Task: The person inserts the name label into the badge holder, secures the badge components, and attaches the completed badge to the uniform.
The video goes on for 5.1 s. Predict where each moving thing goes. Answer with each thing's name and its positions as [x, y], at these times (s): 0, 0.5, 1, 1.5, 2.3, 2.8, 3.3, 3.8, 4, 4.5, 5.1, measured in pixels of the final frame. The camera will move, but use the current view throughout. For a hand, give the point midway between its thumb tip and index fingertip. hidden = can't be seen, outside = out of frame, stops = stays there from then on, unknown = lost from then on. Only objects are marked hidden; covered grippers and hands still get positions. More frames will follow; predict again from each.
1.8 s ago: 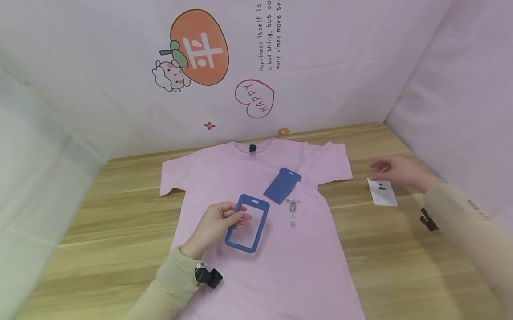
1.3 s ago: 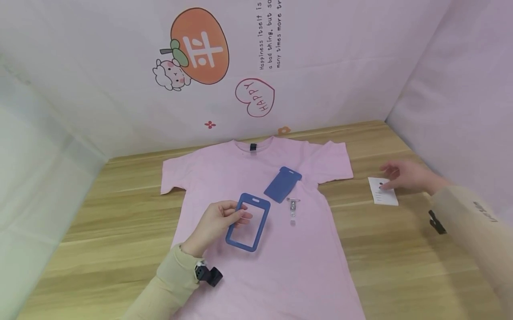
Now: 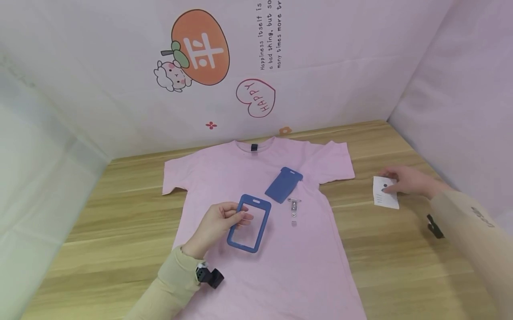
blue badge holder frame with clear window: [249, 223] [250, 224] [252, 224] [254, 222] [259, 221] [261, 221] [264, 222] [264, 223] [263, 223] [264, 228] [268, 224]
white ID name card: [386, 193] [378, 195] [363, 192] [341, 194] [306, 201] [289, 200] [278, 199] [276, 203] [277, 203] [280, 208] [284, 204]
left hand: [252, 214] [254, 214] [255, 213] [257, 211] [261, 209] [264, 208] [267, 207] [266, 209] [266, 209] [268, 214] [269, 209]
right hand: [386, 184] [385, 182] [373, 181] [350, 184] [316, 189] [299, 188] [292, 186] [292, 185] [297, 184] [299, 195] [300, 192]

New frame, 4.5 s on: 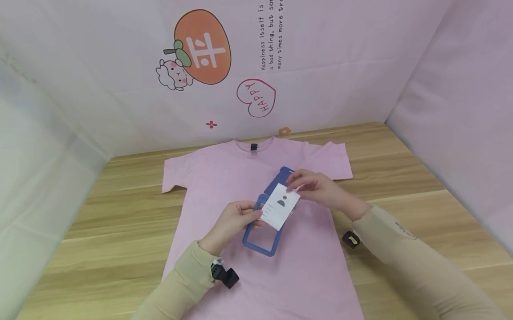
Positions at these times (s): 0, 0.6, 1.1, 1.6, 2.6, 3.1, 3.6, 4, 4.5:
white ID name card: [280, 206] [283, 202] [277, 212] [271, 218] [266, 223] [264, 223] [262, 223] stops
right hand: [298, 194] [299, 191] [288, 196] [280, 201] [274, 200] [281, 184] [298, 165] [300, 166] [296, 171]

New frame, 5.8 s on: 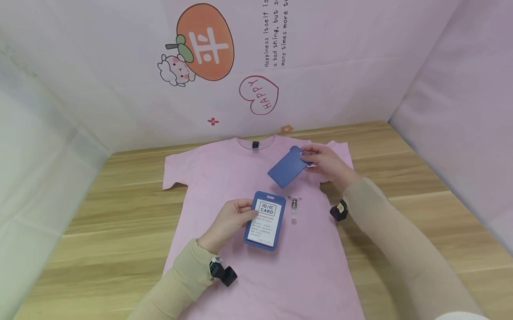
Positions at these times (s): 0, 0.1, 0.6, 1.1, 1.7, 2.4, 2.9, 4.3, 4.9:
white ID name card: [265, 222] [265, 222] [265, 224] [267, 225] [267, 226] [268, 227] [269, 229] [269, 231] [270, 233]
solid blue badge back cover: [289, 167] [288, 167] [281, 179] [279, 184] [281, 183] [284, 186] [283, 189] [281, 195] [280, 199]
right hand: [305, 154] [304, 153] [297, 161] [294, 166] [293, 167] [292, 167] [292, 168] [288, 174] [288, 176]

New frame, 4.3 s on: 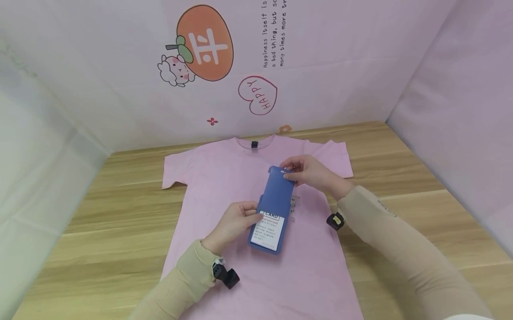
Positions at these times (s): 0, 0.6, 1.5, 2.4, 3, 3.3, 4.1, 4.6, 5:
blue badge holder frame with clear window: [269, 226] [269, 226] [269, 223] [270, 218] [271, 215] [272, 213] stops
solid blue badge back cover: [278, 191] [277, 195] [274, 202] [276, 196] [275, 197] [274, 201] [271, 208] stops
left hand: [270, 213] [270, 213] [272, 210] [270, 211] [270, 211] [270, 209] [266, 204] [265, 202] [269, 210]
right hand: [287, 173] [286, 175] [283, 182] [287, 178] [285, 179] [283, 183] [279, 189] stops

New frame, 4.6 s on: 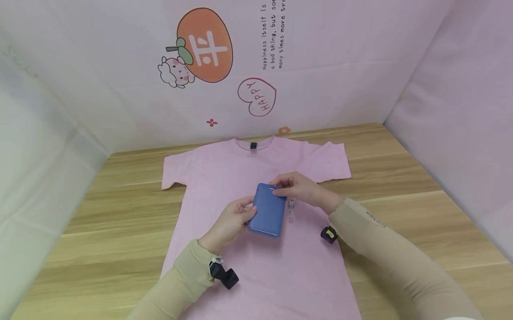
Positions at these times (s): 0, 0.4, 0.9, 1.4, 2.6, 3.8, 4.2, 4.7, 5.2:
blue badge holder frame with clear window: [268, 211] [269, 212] [269, 212] [269, 212] [266, 207] [255, 211] [251, 211] [252, 213] [257, 213]
solid blue badge back cover: [269, 210] [269, 211] [270, 207] [271, 204] [266, 207] [255, 211] [251, 211] [252, 213] [257, 213]
left hand: [264, 203] [268, 211] [266, 215] [266, 212] [265, 203] [251, 207] [247, 208] [249, 209] [255, 209]
right hand: [276, 191] [278, 190] [280, 189] [279, 185] [275, 188] [292, 190] [294, 195] [293, 201] [294, 202]

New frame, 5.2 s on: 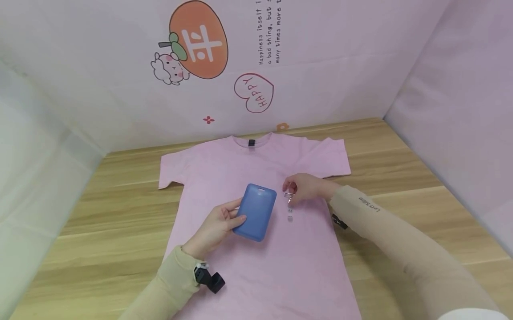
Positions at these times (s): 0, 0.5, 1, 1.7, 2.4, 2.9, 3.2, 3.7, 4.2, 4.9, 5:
metal badge clip with clear strap: [290, 204] [288, 203] [289, 203] [288, 195] [286, 182] [280, 181] [279, 183] [275, 185] [273, 187] [265, 191] [265, 191]
right hand: [292, 200] [290, 200] [290, 199] [290, 188] [290, 173] [283, 174] [281, 175] [279, 175] [278, 176] [268, 183] [268, 183]

